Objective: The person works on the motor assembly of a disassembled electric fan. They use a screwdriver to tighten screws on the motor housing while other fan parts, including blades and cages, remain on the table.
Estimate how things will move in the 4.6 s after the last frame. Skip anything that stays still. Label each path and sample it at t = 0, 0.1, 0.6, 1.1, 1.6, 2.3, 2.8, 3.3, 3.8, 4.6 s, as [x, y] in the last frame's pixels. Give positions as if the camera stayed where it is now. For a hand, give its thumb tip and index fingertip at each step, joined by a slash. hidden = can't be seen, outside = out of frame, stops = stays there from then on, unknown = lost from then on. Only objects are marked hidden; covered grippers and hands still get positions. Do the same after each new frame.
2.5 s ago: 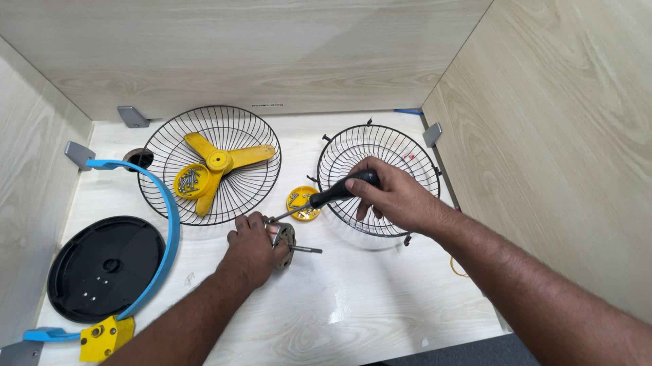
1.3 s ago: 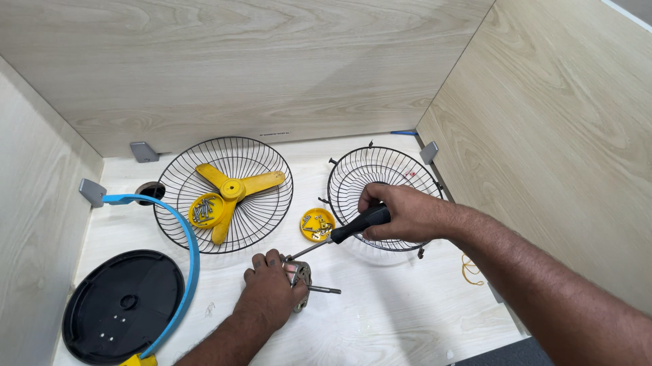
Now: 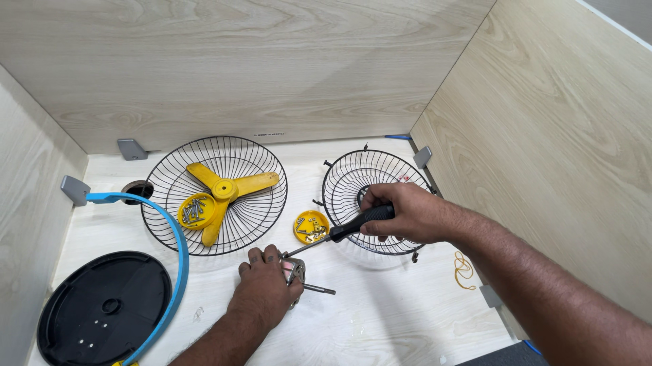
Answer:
left hand: [300, 285]/[271, 260] [299, 285]/[270, 259] [299, 280]/[269, 256] [301, 278]/[270, 250] [302, 278]/[274, 250] [301, 281]/[275, 264] [301, 274]/[270, 262] [300, 277]/[270, 264] [300, 270]/[268, 254] [299, 270]/[276, 245]
right hand: [362, 229]/[368, 219] [365, 229]/[370, 220] [363, 229]/[367, 220] [367, 235]/[372, 221] [375, 235]/[375, 216] [376, 237]/[375, 219] [364, 231]/[366, 219] [367, 222]/[370, 217] [364, 218]/[366, 209] [366, 218]/[361, 196]

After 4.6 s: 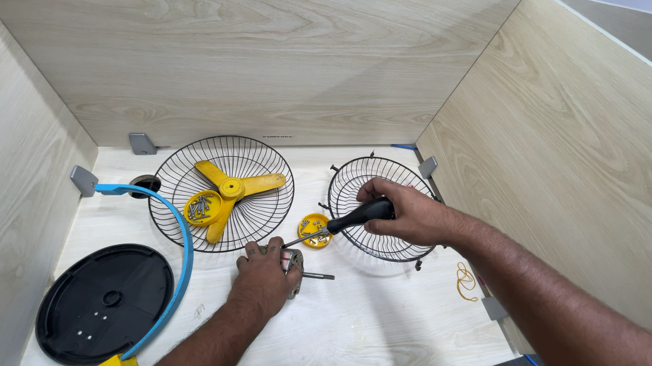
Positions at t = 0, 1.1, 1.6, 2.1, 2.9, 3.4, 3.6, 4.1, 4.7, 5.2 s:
black-handled screwdriver: [334, 226] [325, 223] [330, 217] [334, 219] [364, 215] [372, 203] [370, 191] [367, 185] [362, 187] [353, 191]
metal fan motor with shaft: [288, 271] [288, 268] [290, 270] [292, 269] [297, 271] [312, 256] [313, 240] [314, 228] stops
left hand: [297, 273]/[275, 247] [295, 267]/[271, 248] [302, 278]/[287, 255] [301, 268]/[281, 243] [305, 270]/[286, 247] [318, 250]/[297, 233] [315, 237]/[292, 216] [313, 223]/[289, 202] stops
right hand: [367, 223]/[363, 202] [376, 185]/[343, 201] [378, 171]/[356, 179] [371, 198]/[363, 187] [407, 173]/[395, 175] [403, 179]/[415, 167] [408, 172]/[419, 159] [408, 166]/[419, 153] [401, 171]/[415, 158] [388, 176]/[407, 153]

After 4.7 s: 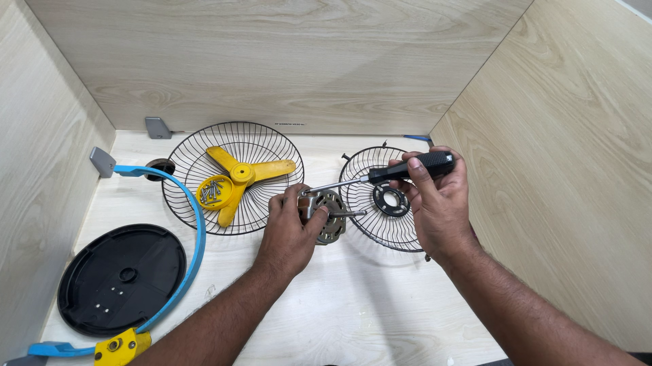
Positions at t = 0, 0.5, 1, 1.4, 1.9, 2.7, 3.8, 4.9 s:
black-handled screwdriver: [376, 176] [367, 178] [358, 191] [350, 197] [345, 212] [341, 218] stops
metal fan motor with shaft: [323, 216] [321, 219] [315, 225] [312, 244] [313, 267] [312, 272] [307, 268] [302, 268]
left hand: [323, 210]/[299, 189] [320, 213]/[297, 193] [314, 219]/[289, 199] [316, 238]/[293, 222] [319, 258]/[283, 236] [316, 268]/[287, 251] [317, 265]/[284, 246] [308, 264]/[284, 240]
right hand: [417, 160]/[431, 147] [403, 163]/[423, 142] [391, 182]/[411, 167] [402, 168]/[388, 165] [377, 185]/[371, 179] [373, 204]/[362, 189] [367, 197]/[377, 204] [380, 189]/[361, 175]

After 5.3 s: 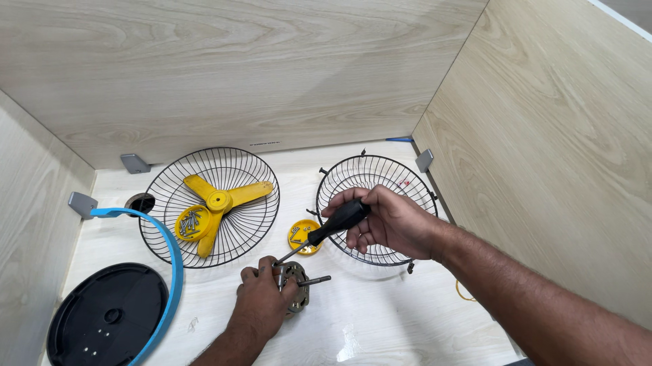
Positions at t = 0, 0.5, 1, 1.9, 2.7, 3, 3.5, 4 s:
black-handled screwdriver: [316, 237] [317, 226] [318, 221] stops
metal fan motor with shaft: [291, 287] [291, 276] stops
left hand: [295, 283]/[271, 267] [293, 273]/[270, 258] [298, 274]/[274, 259] [296, 271]/[274, 256] stops
right hand: [360, 195]/[328, 205] [364, 180]/[336, 198] [367, 177]/[345, 195] [372, 178]/[343, 180] [377, 183]/[346, 184] [376, 182]/[345, 184] [375, 180]/[346, 184] [372, 177]/[345, 185]

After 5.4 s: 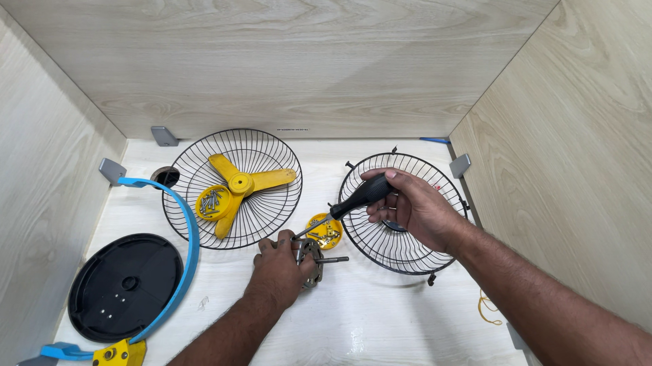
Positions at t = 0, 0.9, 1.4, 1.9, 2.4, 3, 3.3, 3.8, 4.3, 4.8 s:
left hand: [313, 259]/[289, 243] [315, 258]/[289, 241] [311, 259]/[287, 243] [311, 257]/[288, 243] [311, 260]/[287, 246] [311, 258]/[281, 232] [311, 264]/[289, 254] [309, 259]/[285, 248] stops
right hand: [393, 170]/[364, 176] [372, 194]/[370, 185] [372, 203]/[368, 190] [370, 198]/[368, 188] [377, 203]/[378, 189] [375, 202]/[379, 186] [376, 197]/[380, 196] [372, 193]/[385, 210] [368, 194]/[366, 180] [380, 185]/[362, 171]

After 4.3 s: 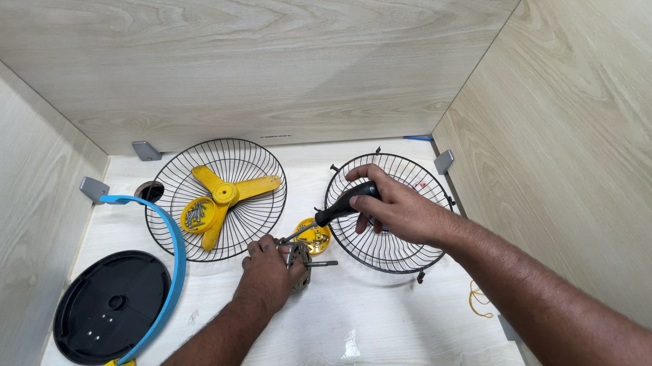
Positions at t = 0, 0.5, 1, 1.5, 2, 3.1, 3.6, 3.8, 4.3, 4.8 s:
right hand: [353, 196]/[350, 182] [364, 186]/[346, 173] [364, 175]/[349, 162] [356, 186]/[351, 171] [355, 197]/[354, 190] [359, 198]/[371, 200] [364, 182]/[356, 188] [372, 183]/[349, 173] [377, 170]/[351, 174] [369, 179]/[354, 184]

